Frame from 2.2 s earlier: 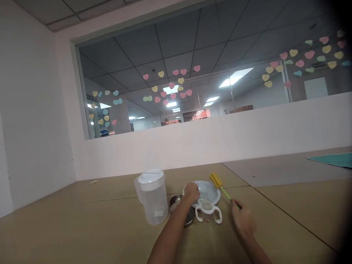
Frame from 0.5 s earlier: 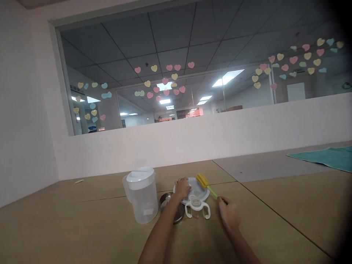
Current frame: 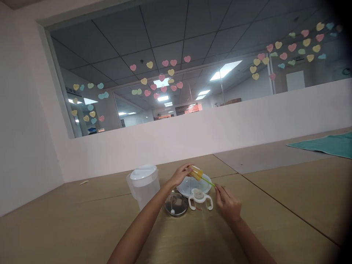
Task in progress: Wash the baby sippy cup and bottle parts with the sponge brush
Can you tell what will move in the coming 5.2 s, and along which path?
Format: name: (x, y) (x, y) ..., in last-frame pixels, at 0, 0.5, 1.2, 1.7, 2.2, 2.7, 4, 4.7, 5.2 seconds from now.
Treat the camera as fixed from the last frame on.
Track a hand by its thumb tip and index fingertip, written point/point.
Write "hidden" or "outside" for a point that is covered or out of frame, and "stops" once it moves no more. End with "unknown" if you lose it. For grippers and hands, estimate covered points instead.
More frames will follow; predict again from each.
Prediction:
yellow sponge brush with green handle: (206, 181) (207, 175) (209, 176) (209, 177) (211, 178) (210, 178) (202, 188) (203, 190) (202, 184)
clear dome bottle cap: (193, 172) (170, 187) (173, 195) stops
white screw collar ring: hidden hidden hidden hidden hidden (189, 192) (189, 192) (189, 191) (182, 189)
left hand: (193, 169)/(195, 167) (173, 186)/(166, 181) (174, 199)/(171, 189) (173, 194)/(173, 186) unknown
right hand: (216, 189)/(214, 185) (220, 186)/(219, 182) (220, 187)/(220, 184) (220, 187)/(220, 185) (223, 188)/(222, 186) (221, 187)/(220, 185) (217, 194)/(209, 189) (220, 194)/(214, 192) (221, 193)/(215, 190)

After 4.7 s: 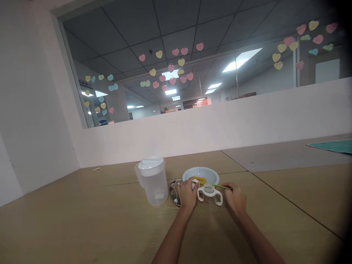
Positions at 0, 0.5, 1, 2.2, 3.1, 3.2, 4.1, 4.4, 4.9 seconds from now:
yellow sponge brush with green handle: (210, 184) (208, 179) (207, 176) (207, 180) (213, 175) (214, 176) (206, 183) (201, 176) (207, 163)
clear sippy bottle with white handles: (209, 195) (209, 195) (209, 195) (209, 195) (211, 196) (210, 197) (183, 186) (182, 184) (175, 180)
white screw collar ring: (195, 183) (189, 181) (190, 180) (186, 194) stops
left hand: (197, 184)/(195, 179) (190, 184)/(185, 174) (190, 184)/(185, 172) (185, 195)/(181, 184) (216, 206)/(206, 192) (217, 207)/(208, 192) (188, 187)/(181, 178) (186, 186)/(179, 177) (178, 185)/(176, 173)
right hand: (228, 190)/(222, 187) (229, 188)/(223, 185) (220, 185)/(218, 185) (223, 186)/(223, 188) (226, 183)/(227, 184) (226, 183)/(227, 184) (220, 176)/(228, 186) (217, 163)/(227, 173) (227, 154)/(233, 161)

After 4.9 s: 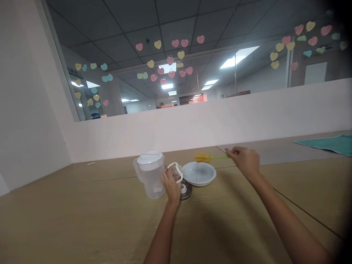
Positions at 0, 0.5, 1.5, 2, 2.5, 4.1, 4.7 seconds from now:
yellow sponge brush with green handle: (212, 158) (216, 164) (222, 176) stops
clear sippy bottle with white handles: (174, 175) (187, 172) (202, 196) stops
clear silicone nipple: hidden hidden hidden hidden (175, 167) (194, 180) (197, 180)
thin wire straw brush: (197, 172) (197, 172) (197, 172) (197, 172) (199, 169) (208, 178) (211, 179)
left hand: (176, 179)/(175, 167) (190, 175)/(184, 168) (179, 180)/(180, 181) (177, 184)/(178, 187) (178, 174)/(181, 171) (194, 181)/(197, 182) (196, 182)/(199, 181)

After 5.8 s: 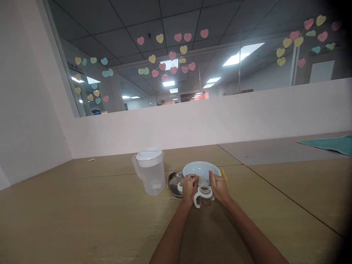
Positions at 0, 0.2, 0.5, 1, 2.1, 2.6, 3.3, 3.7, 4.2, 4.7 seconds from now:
thin wire straw brush: (213, 180) (213, 180) (208, 173) (208, 178) (207, 175) (208, 175) (209, 176) (207, 173) (212, 172) (210, 176)
right hand: (210, 173)/(210, 184) (208, 173)/(208, 184) (211, 175)/(213, 183) (214, 176)/(211, 181) (207, 176)/(203, 177) (211, 176)/(207, 177) (212, 177)/(208, 179) (209, 174)/(206, 175) (211, 172)/(208, 174) (214, 174)/(211, 176)

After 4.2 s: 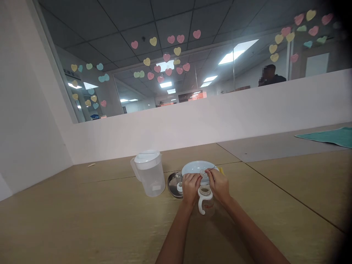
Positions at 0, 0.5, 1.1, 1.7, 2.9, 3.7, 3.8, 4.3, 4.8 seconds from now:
clear sippy bottle with white handles: (206, 199) (206, 199) (206, 199) (206, 199) (203, 202) (199, 189) (199, 193) stops
clear silicone nipple: (201, 177) (200, 179) (196, 177) (197, 177) hidden (204, 152) (202, 154) (204, 175) (201, 183)
left hand: (201, 177)/(203, 177) (199, 179)/(201, 178) (195, 178)/(197, 179) (196, 180)/(199, 180) (212, 194)/(212, 184) (204, 191)/(201, 176) (198, 185)/(196, 175) (181, 181)/(183, 179) (179, 178)/(180, 181)
right hand: (208, 171)/(205, 174) (211, 173)/(209, 176) (219, 166)/(217, 168) (211, 171)/(208, 167) (209, 172)/(204, 171) (207, 154)/(206, 152) (205, 156)/(204, 155) (203, 171)/(205, 165) (203, 182)/(197, 174)

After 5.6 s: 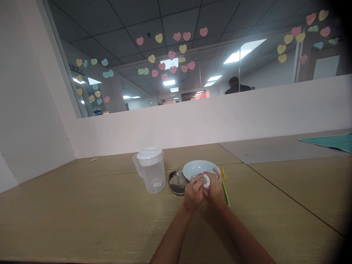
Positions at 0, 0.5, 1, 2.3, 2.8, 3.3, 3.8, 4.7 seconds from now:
left hand: (201, 184)/(205, 182) (198, 179)/(197, 177) (205, 187)/(207, 190) (205, 192)/(197, 170) (207, 191)/(199, 177) (203, 187)/(199, 177) (202, 187)/(197, 174) (206, 189)/(200, 177)
right hand: (201, 182)/(201, 175) (200, 181)/(201, 175) (206, 182)/(206, 174) (203, 182)/(198, 176) (206, 182)/(204, 177) (196, 190)/(192, 188) (200, 189)/(195, 185) (207, 181)/(206, 176)

